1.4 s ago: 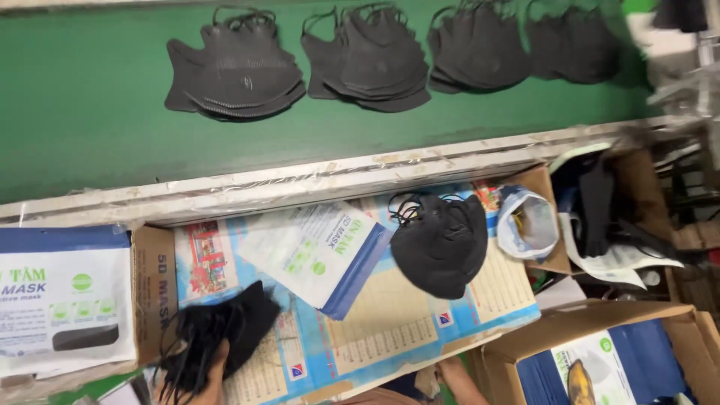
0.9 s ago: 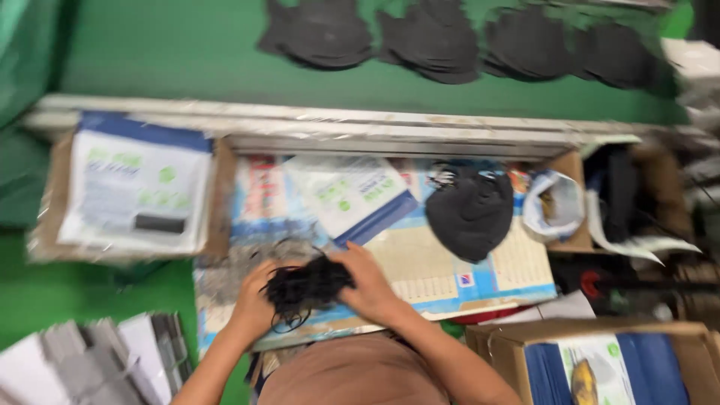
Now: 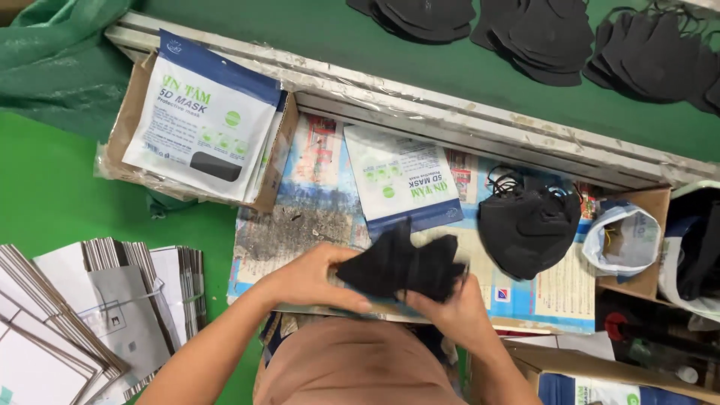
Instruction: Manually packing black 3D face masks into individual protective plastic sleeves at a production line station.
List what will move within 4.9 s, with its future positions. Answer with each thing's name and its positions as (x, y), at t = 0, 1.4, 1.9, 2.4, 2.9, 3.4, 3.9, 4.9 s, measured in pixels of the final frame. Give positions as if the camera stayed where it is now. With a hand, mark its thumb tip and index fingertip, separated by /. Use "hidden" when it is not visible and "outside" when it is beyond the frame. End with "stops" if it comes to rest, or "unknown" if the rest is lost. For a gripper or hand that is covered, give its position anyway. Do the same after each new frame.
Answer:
stack of black face masks: (403, 268) (460, 257) (447, 224) (441, 266) hidden hidden hidden hidden
stack of black face masks: (414, 16) (414, 16) (414, 16) (414, 16) (414, 16) (414, 16) (414, 16) outside
white and blue mask pouch: (403, 183) (384, 180) (398, 174) (401, 222) (450, 318) (460, 303) (435, 262) outside
left hand: (356, 301)/(378, 268) (416, 213)/(416, 206) (403, 210)/(403, 203) (435, 276)/(432, 260) (468, 321)/(466, 273) (464, 303)/(453, 294) (430, 222)/(425, 218) (84, 34)/(61, 18)
right hand: (403, 297)/(406, 271) (460, 255)/(466, 245) (433, 243)/(425, 235) (439, 268)/(436, 251) (450, 308)/(452, 300) (462, 288)/(465, 274) (506, 258)/(505, 256) (302, 1)/outside

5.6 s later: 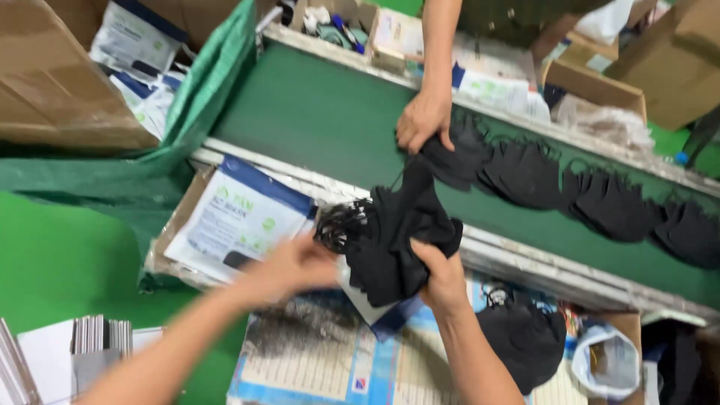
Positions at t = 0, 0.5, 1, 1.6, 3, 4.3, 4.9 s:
stack of black face masks: (396, 239) (392, 333) (410, 360) (408, 377) (459, 336) hidden hidden
white and blue mask pouch: (377, 306) (377, 306) (377, 306) (377, 306) (390, 263) (415, 350) (441, 393)
left hand: (335, 270)/(334, 248) (386, 350)/(382, 325) (381, 366)/(392, 349) (390, 371)/(394, 352) (414, 298)/(410, 296) (439, 395)/(433, 373) (447, 401)/(434, 387)
right hand: (410, 244)/(406, 218) (397, 377)/(410, 318) (408, 386)/(410, 354) (410, 377)/(422, 343) (460, 341)/(469, 320) (434, 369)/(435, 350) (460, 393)/(465, 373)

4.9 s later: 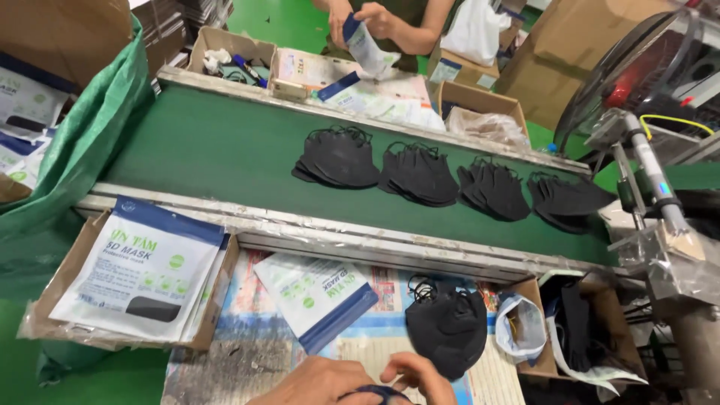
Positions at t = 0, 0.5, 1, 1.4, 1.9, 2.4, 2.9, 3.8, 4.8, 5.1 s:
stack of black face masks: (338, 159) (338, 159) (338, 159) (338, 159) (246, 122) (317, 314) (319, 370) (350, 394) (389, 362) (405, 321)
white and blue mask pouch: (371, 396) (374, 387) (361, 360) (71, 91) outside hidden hidden hidden hidden hidden
left hand: (372, 399)/(362, 390) (365, 386)/(360, 378) (345, 340)/(341, 333) (83, 175)/(93, 174) (267, 348)/(263, 336) (319, 338)/(314, 320) (310, 397)/(314, 362) (327, 404)/(337, 376) (345, 353)/(356, 331) (341, 327)/(342, 320)

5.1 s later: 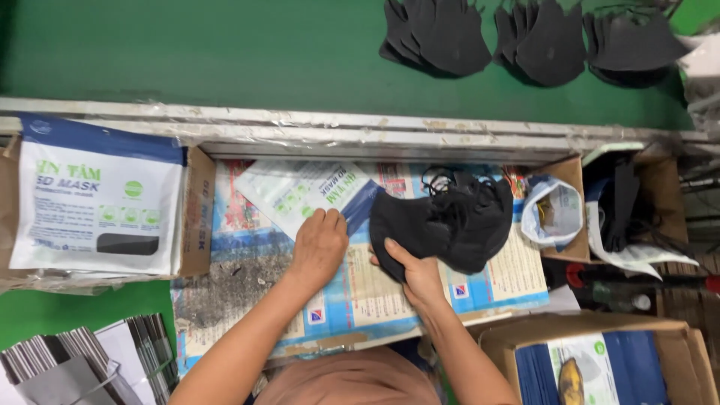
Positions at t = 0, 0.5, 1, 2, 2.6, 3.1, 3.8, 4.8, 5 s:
stack of black face masks: (411, 231) (384, 233) (398, 286) hidden hidden hidden hidden hidden hidden
stack of black face masks: (540, 44) (540, 44) (540, 44) (540, 44) (540, 44) (540, 44) (328, 20) (335, 274) (358, 291)
white and blue mask pouch: (309, 199) (325, 214) (347, 221) (360, 357) (349, 352) (357, 318) outside hidden hidden
left hand: (341, 236)/(341, 229) (339, 239)/(336, 234) (363, 279)/(353, 261) (404, 353)/(399, 336) (391, 327)/(389, 318) (357, 299)/(353, 288) (161, 244)/(153, 233) (335, 308)/(324, 281) (333, 326)/(315, 273)
right hand: (387, 245)/(386, 232) (366, 248)/(365, 234) (371, 270)/(371, 259) (381, 328)/(384, 284) (392, 323)/(390, 313) (412, 315)/(414, 310) (265, 41)/outside (344, 317)/(346, 264) (363, 322)/(363, 277)

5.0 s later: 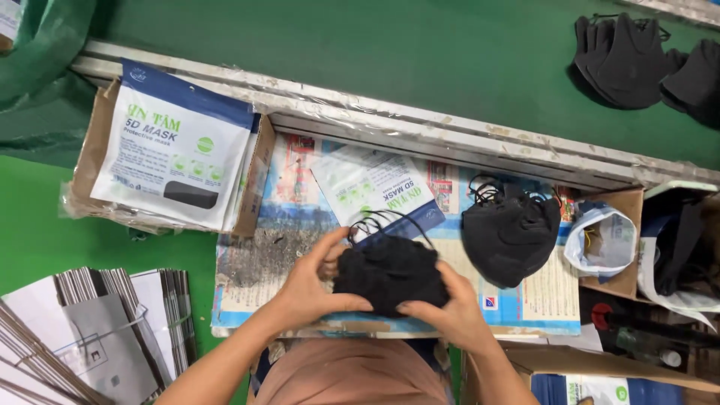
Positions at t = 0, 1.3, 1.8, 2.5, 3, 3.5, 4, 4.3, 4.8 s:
stack of black face masks: (389, 275) (409, 342) (416, 278) (437, 237) (410, 281) (464, 306) hidden hidden hidden
white and blue mask pouch: (377, 195) (377, 195) (389, 183) (408, 197) (409, 202) (399, 292) (384, 311) (395, 325) (423, 327)
left hand: (366, 301)/(357, 247) (386, 320)/(416, 307) (399, 230)/(399, 224) (388, 210)/(384, 207) (402, 275)/(396, 260) (406, 281)/(397, 262) (429, 302)/(424, 296) (422, 299)/(412, 285) (417, 307)/(410, 300)
right hand: (396, 303)/(401, 261) (403, 303)/(397, 267) (428, 273)/(442, 253) (413, 248)/(418, 229) (401, 269)/(397, 257) (409, 318)/(418, 288) (406, 314)/(398, 301) (429, 300)/(431, 279) (422, 312)/(429, 312)

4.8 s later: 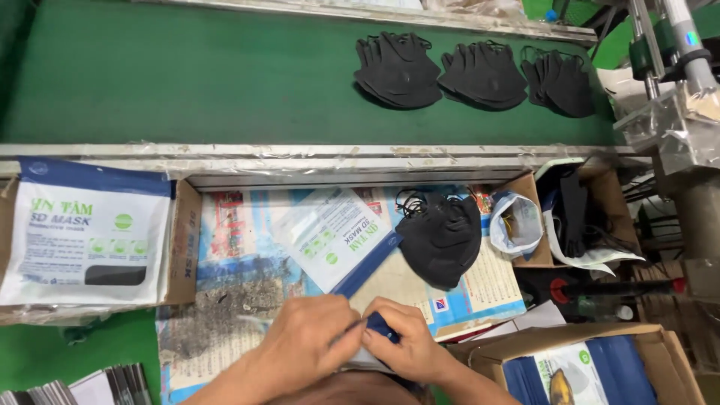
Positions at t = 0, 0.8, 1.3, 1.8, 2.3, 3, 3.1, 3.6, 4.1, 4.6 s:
stack of black face masks: (397, 72) (397, 72) (391, 61) (297, 278) (311, 309) (287, 311) (290, 323) (300, 296) (330, 383) (408, 283)
white and blue mask pouch: (354, 341) (13, 88) hidden hidden hidden hidden hidden hidden hidden hidden
white and blue mask pouch: (338, 242) (338, 242) (338, 242) (338, 242) (338, 242) (338, 242) (338, 242) (338, 242) (338, 242) (319, 240)
left hand: (354, 327)/(347, 323) outside (174, 291)/(168, 279) (296, 291)/(290, 273) (253, 327)/(295, 289) (288, 333)/(287, 306) (286, 334)/(286, 305) (230, 330)/(293, 313) (319, 365)/(332, 340) (344, 276)/(342, 271)
right hand: (365, 334)/(373, 331) (353, 223)/(359, 201) (370, 85)/(378, 57) (327, 301)/(321, 248) (334, 328)/(335, 289) (307, 323)/(311, 293) (304, 322)/(307, 293) (337, 332)/(327, 303) (336, 358)/(320, 308) (387, 297)/(392, 278)

